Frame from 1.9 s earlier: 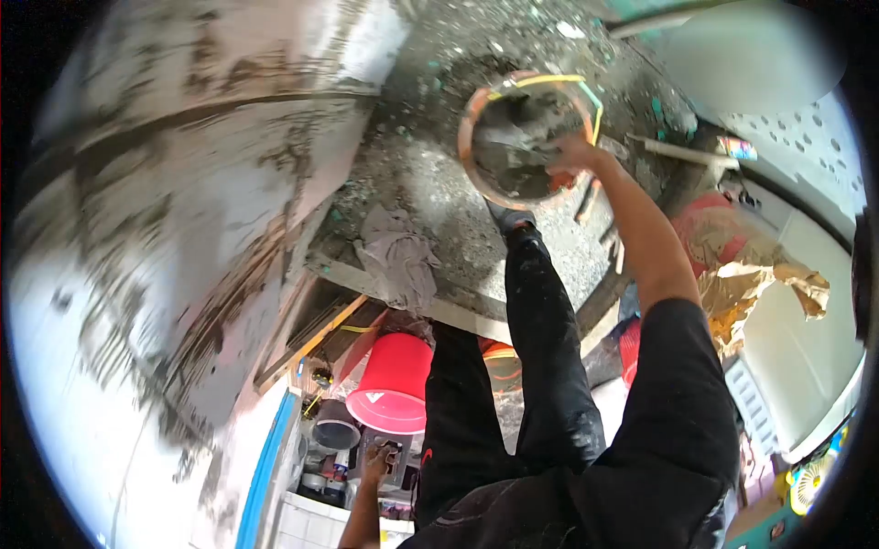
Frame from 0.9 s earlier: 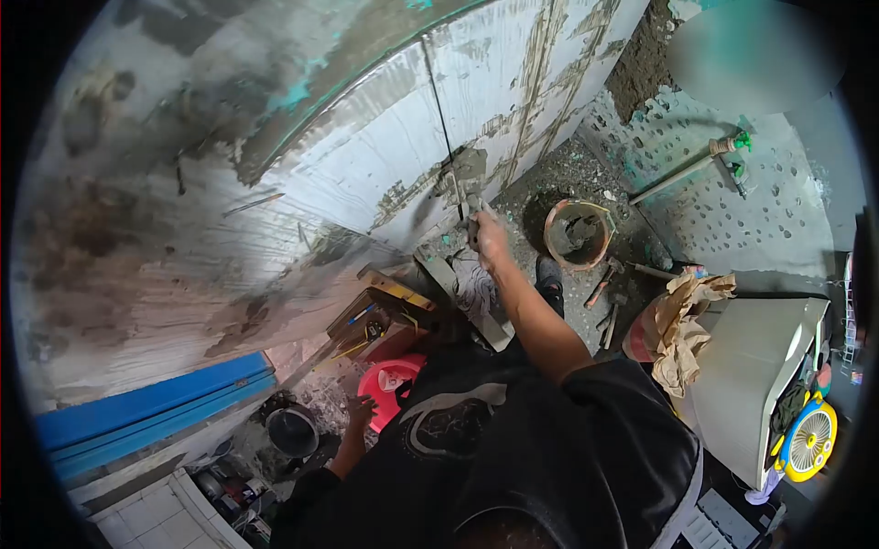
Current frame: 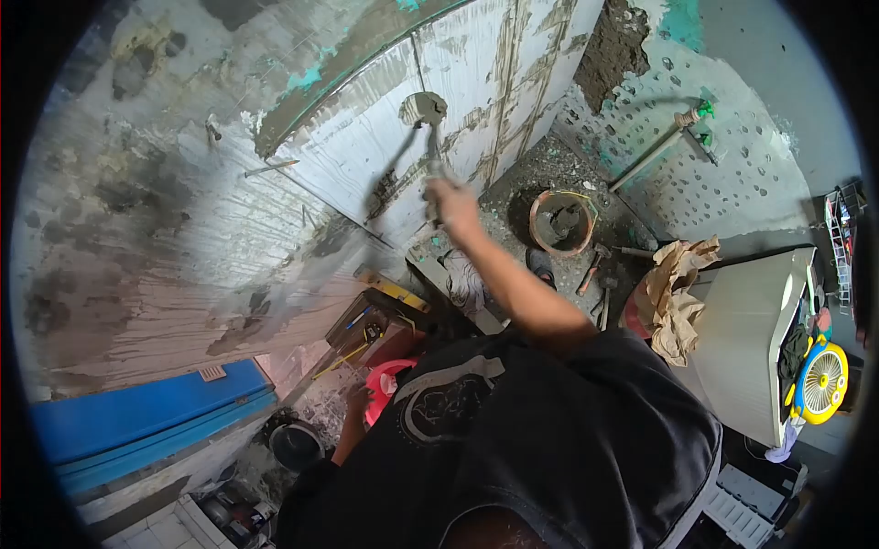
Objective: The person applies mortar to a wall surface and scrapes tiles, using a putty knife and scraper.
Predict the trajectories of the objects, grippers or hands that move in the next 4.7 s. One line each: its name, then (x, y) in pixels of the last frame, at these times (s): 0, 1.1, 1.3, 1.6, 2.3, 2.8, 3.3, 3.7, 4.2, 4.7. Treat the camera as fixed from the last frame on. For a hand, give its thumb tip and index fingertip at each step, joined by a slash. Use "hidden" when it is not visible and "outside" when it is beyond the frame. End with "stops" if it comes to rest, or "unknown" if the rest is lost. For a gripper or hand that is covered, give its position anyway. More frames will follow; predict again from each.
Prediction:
putty knife: (434, 154) (391, 108) (403, 110) (402, 110) (441, 143) (423, 155) (458, 154) (464, 175) (457, 143) (465, 127)
right hand: (428, 175)/(426, 177) (369, 141)/(380, 127) (380, 150)/(399, 132) (373, 148)/(400, 123) (454, 177)/(450, 148) (406, 183)/(434, 163) (457, 174)/(459, 166) (478, 192)/(475, 188) (479, 144)/(481, 137) (488, 125)/(492, 116)

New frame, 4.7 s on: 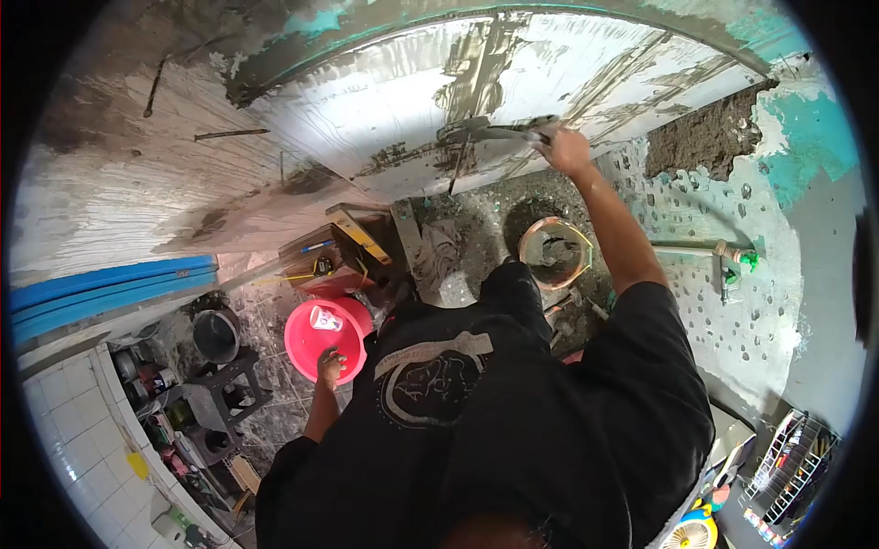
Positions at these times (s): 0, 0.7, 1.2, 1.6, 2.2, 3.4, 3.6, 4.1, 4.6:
putty knife: (508, 133) (500, 127) (493, 182) (515, 124) (562, 151) (460, 242) (467, 233) (416, 183) (366, 219)
left hand: (336, 354)/(335, 342) (323, 346)/(326, 337) (333, 347)/(334, 337) (320, 336)/(321, 325) (327, 343)/(328, 331) (294, 332)/(293, 322) (292, 347)/(291, 339) (291, 337)/(290, 324) (287, 339)/(288, 329)
right hand: (533, 146)/(544, 137) (523, 143)/(532, 131) (506, 192)/(509, 188) (541, 145)/(544, 138) (577, 169)/(579, 165) (465, 239)/(460, 243) (467, 240)/(463, 245) (399, 203)/(399, 205) (373, 215)/(373, 219)

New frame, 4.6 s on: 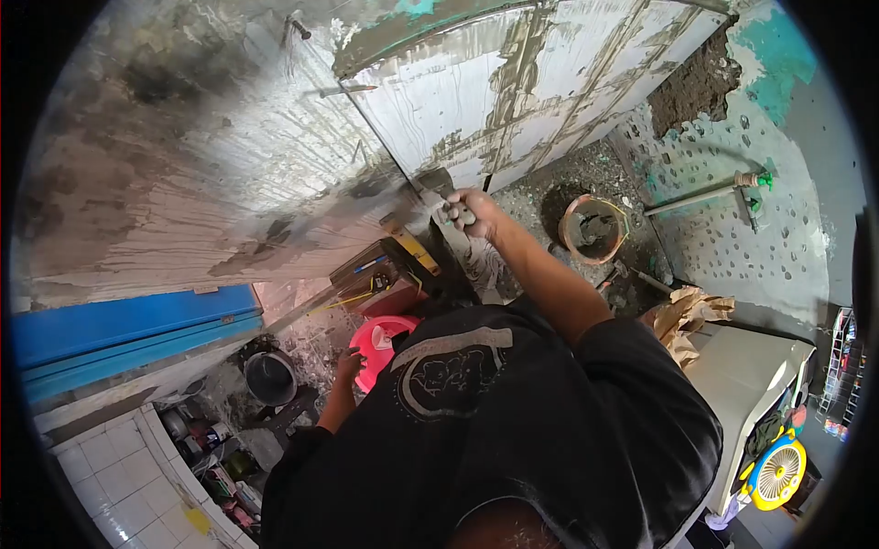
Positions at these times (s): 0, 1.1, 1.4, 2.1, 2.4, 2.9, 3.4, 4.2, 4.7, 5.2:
putty knife: (442, 200) (454, 157) (467, 139) (557, 79) (530, 141) (598, 265) (576, 227) (601, 140) (599, 135) (598, 134)
left hand: (360, 354)/(359, 345) (370, 341)/(370, 333) (369, 335)/(369, 328) (368, 317)/(370, 314) (360, 315)/(364, 313) (366, 318)/(370, 321) (407, 284)/(406, 286) (508, 289)/(506, 293) (494, 282)/(489, 286) (486, 280)/(483, 283)
right hand: (448, 196)/(449, 199) (460, 145)/(460, 152) (484, 143)/(482, 149) (536, 131)/(572, 90) (533, 176)/(547, 144) (594, 272)/(589, 272) (569, 239)/(565, 240) (600, 147)/(603, 147) (594, 137)/(596, 138) (596, 134)/(593, 135)

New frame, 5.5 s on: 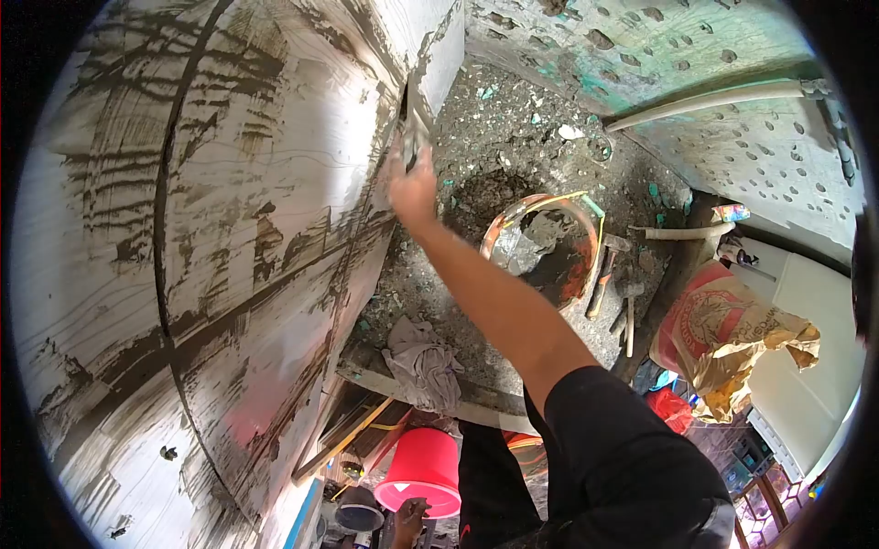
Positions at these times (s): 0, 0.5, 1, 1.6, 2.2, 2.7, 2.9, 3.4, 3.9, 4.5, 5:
putty knife: (412, 133) (417, 125) (452, 126) (478, 246) (409, 208) (396, 170) (395, 169) (402, 196) (402, 197) (417, 167) (483, 77)
small thin gray stick: hidden hidden hidden hidden (393, 291) (383, 258) (380, 258) (384, 281) (384, 280) (397, 252) (441, 288)
left hand: (424, 504)/(424, 501) (429, 500)/(429, 497) (421, 497)/(424, 495) (453, 281)/(467, 285) (414, 251)/(412, 263) (401, 215)/(400, 228) (402, 213)/(399, 228) (405, 238)/(401, 252) (409, 241)/(402, 248) (416, 212)/(420, 212) (468, 266)/(462, 262)
right hand: (398, 158)/(409, 146) (410, 151)/(425, 133) (455, 139)/(461, 129) (474, 265)/(473, 261) (421, 74)/(423, 76) (421, 76)/(423, 79) (422, 75)/(422, 79) (425, 72)/(424, 75) (425, 77)/(426, 77) (450, 166)/(437, 176) (487, 93)/(483, 99)

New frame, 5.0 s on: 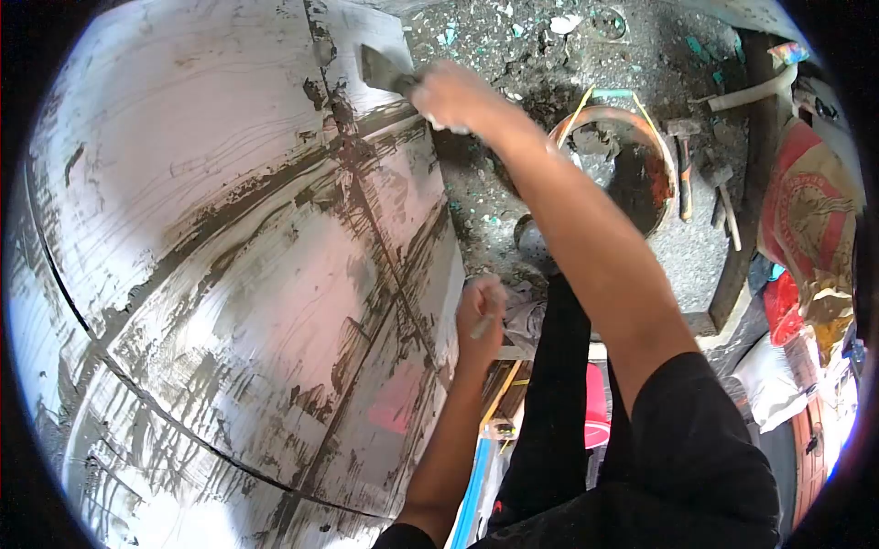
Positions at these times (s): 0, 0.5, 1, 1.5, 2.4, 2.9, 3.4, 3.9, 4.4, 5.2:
putty knife: (393, 77) (329, 107) (340, 29) (350, 73) (462, 83) (420, 40) (471, 106) (419, 135) (348, 99) (388, 86)
small thin gray stick: (482, 325) (487, 344) (479, 360) (490, 348) hidden hidden hidden hidden hidden hidden
left hand: (501, 291)/(497, 283) (506, 314)/(501, 302) (497, 329)/(491, 319) (508, 316)/(499, 308) (293, 124)/(292, 37) (297, 131)/(294, 40) (299, 117)/(280, 28) (270, 119)/(244, 40) (503, 330)/(477, 297) (529, 379)/(512, 370)
right hand: (409, 94)/(415, 97) (367, 138)/(367, 140) (369, 54)/(372, 48) (400, 99)/(390, 85) (446, 102)/(436, 108) (379, 40)/(376, 56) (453, 115)/(453, 116) (427, 165)/(429, 149) (374, 144)/(374, 142) (422, 96)/(410, 86)

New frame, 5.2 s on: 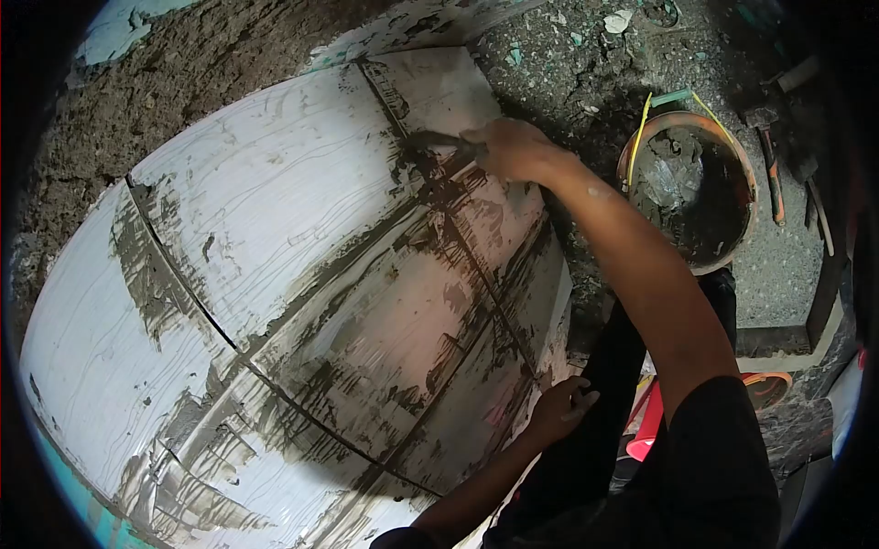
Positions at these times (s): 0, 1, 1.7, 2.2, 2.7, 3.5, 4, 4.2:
putty knife: (450, 143) (346, 151) (213, 318) (179, 333) (101, 263) (78, 343) (96, 296) (181, 392)
left hand: (594, 396)/(584, 386) (415, 344)/(395, 323) (570, 438)/(563, 416) (571, 460)/(569, 440) (566, 457)/(561, 437) (554, 475)/(550, 457) (539, 474)/(536, 457) (541, 476)/(539, 459)
right hand: (481, 148)/(472, 136) (369, 194)/(370, 161) (256, 348)/(233, 288) (208, 372)/(192, 318) (123, 300)/(136, 272) (71, 345)/(79, 337) (92, 304)/(108, 296) (175, 408)/(202, 389)

